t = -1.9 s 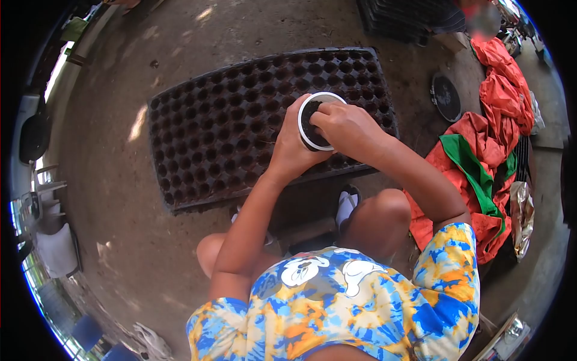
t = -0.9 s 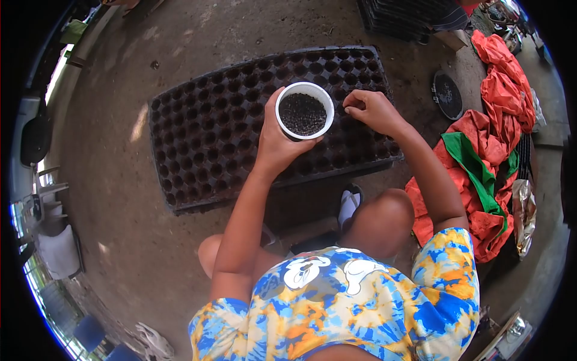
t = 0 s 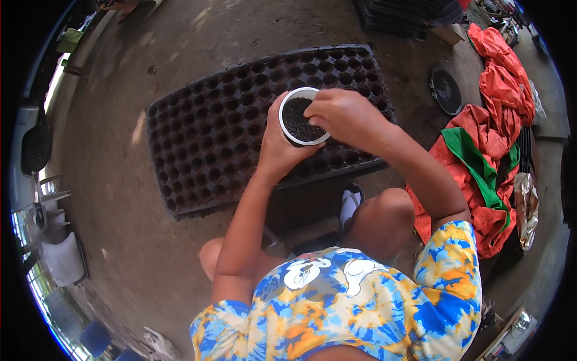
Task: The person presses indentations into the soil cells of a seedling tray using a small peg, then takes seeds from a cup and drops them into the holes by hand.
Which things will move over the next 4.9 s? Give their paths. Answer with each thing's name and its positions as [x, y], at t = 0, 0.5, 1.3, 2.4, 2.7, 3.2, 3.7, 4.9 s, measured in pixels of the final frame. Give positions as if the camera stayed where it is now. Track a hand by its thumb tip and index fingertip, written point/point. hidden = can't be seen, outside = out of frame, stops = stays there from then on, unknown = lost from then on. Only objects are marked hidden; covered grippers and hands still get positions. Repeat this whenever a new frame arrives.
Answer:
white plastic cup of seeds: [305, 117] [292, 111] [297, 115] [287, 107] [287, 107] [294, 112] [288, 107] [293, 108]
left hand: [322, 145]/[286, 93] [311, 138]/[272, 89] [321, 141]/[283, 90] [306, 133]/[266, 87] [306, 133]/[266, 87] [315, 139]/[277, 89] [306, 134]/[266, 87] [310, 135]/[271, 88]
right hand: [317, 116]/[313, 111] [339, 88]/[335, 83] [298, 119]/[291, 113] [332, 76]/[330, 72] [329, 66]/[324, 61] [296, 125]/[290, 120] [328, 67]/[326, 61] [316, 52]/[314, 46]

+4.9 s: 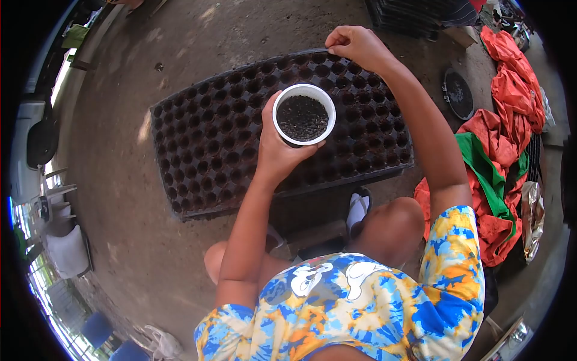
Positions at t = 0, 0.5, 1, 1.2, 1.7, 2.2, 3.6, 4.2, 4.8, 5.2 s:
right hand: [329, 53]/[327, 47] [346, 47]/[345, 42] [304, 129]/[297, 124] [320, 79]/[314, 74] [356, 53]/[351, 46] [355, 57]/[354, 53] [359, 66]/[360, 64] [312, 134]/[308, 128] [362, 74]/[360, 70] [366, 84]/[364, 81]

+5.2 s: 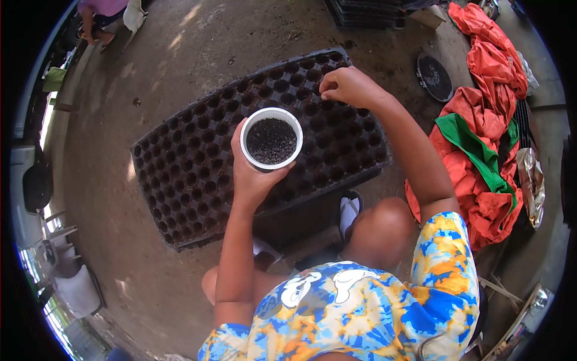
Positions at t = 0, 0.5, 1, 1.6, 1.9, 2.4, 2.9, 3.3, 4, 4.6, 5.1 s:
white plastic cup of seeds: [271, 138] [277, 144] [274, 140] [274, 140] [284, 143] [276, 139] [277, 140] [283, 144] stops
left hand: [293, 165]/[247, 120] [304, 168]/[258, 120] [296, 166]/[249, 119] [296, 166]/[249, 119] [307, 170]/[263, 119] [297, 166]/[250, 119] [299, 167]/[252, 118] [309, 171]/[262, 119] unknown
right hand: [325, 91]/[323, 87] [282, 147]/[276, 143] [328, 101]/[327, 97] [330, 110]/[331, 106] [286, 157]/[282, 153] [338, 119]/[336, 113] [339, 123]/[336, 120] [285, 158]/[281, 154] [344, 132]/[339, 127] [326, 139]/[319, 131] [309, 139]/[307, 133]

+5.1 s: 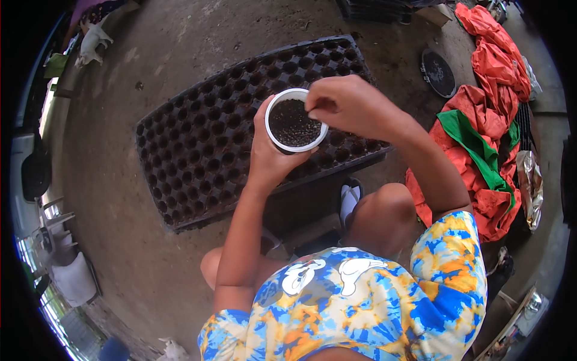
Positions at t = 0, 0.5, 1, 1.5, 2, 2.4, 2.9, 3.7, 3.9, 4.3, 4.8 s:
white plastic cup of seeds: [296, 120] [304, 125] [292, 118] [306, 125] [294, 120] [288, 118] [292, 119] [315, 130] [303, 123] [312, 129] [324, 137]
left hand: [316, 149]/[273, 96] [323, 154]/[285, 100] [312, 148]/[269, 96] [324, 156]/[287, 100] [313, 148]/[271, 97] [307, 146]/[262, 95] [311, 147]/[267, 95] [330, 158]/[295, 103] [320, 152]/[282, 100] unknown
right hand: [319, 115]/[317, 110] [313, 128]/[309, 122] [350, 125]/[347, 120] [322, 139]/[316, 130] [333, 137]/[328, 132] [347, 154]/[342, 149] [350, 155]/[345, 150] [326, 129]/[324, 123] [356, 142]/[355, 137] [364, 148]/[361, 143] [323, 153]/[318, 144]

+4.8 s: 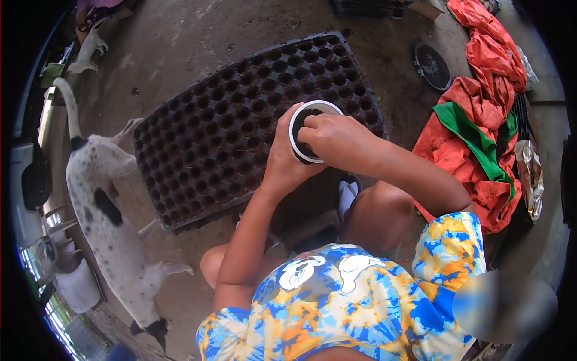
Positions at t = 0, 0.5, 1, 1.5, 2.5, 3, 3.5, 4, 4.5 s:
white plastic cup of seeds: [314, 132] [295, 121] [296, 121] [294, 121] [293, 120] [293, 120] [306, 127] [290, 119] [298, 122]
left hand: [328, 160]/[298, 106] [313, 150]/[274, 98] [313, 150]/[275, 99] [312, 150]/[272, 98] [312, 149]/[270, 97] [311, 150]/[272, 99] [324, 156]/[289, 102] [310, 148]/[268, 98] [315, 151]/[277, 100]
right hand: [313, 148]/[308, 140] [365, 135]/[361, 131] [370, 136]/[365, 132] [366, 120]/[361, 116] [351, 147]/[352, 145] [355, 145]/[354, 142] [317, 135]/[313, 130] [361, 121]/[362, 117] [354, 96]/[353, 92]

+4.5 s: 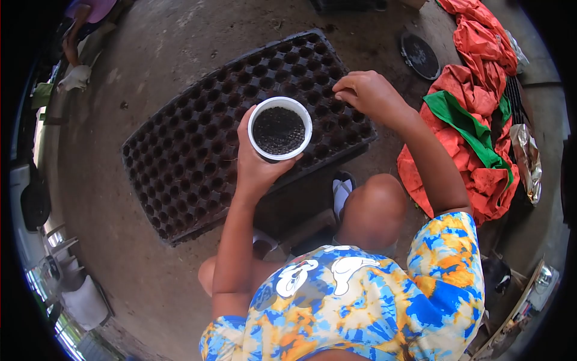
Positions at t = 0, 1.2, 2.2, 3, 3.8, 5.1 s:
white plastic cup of seeds: [279, 128] [283, 130] [276, 128] [291, 134] [279, 129] [278, 129]
left hand: [300, 156]/[256, 107] [303, 158]/[259, 107] [296, 155]/[251, 107] [310, 162]/[269, 109] [299, 156]/[254, 107] [299, 157]/[254, 106]
right hand: [336, 96]/[335, 91] [316, 94]/[311, 89] [343, 107]/[337, 100] [291, 147]/[285, 140] [362, 108]/[355, 103] [356, 111]/[352, 106]

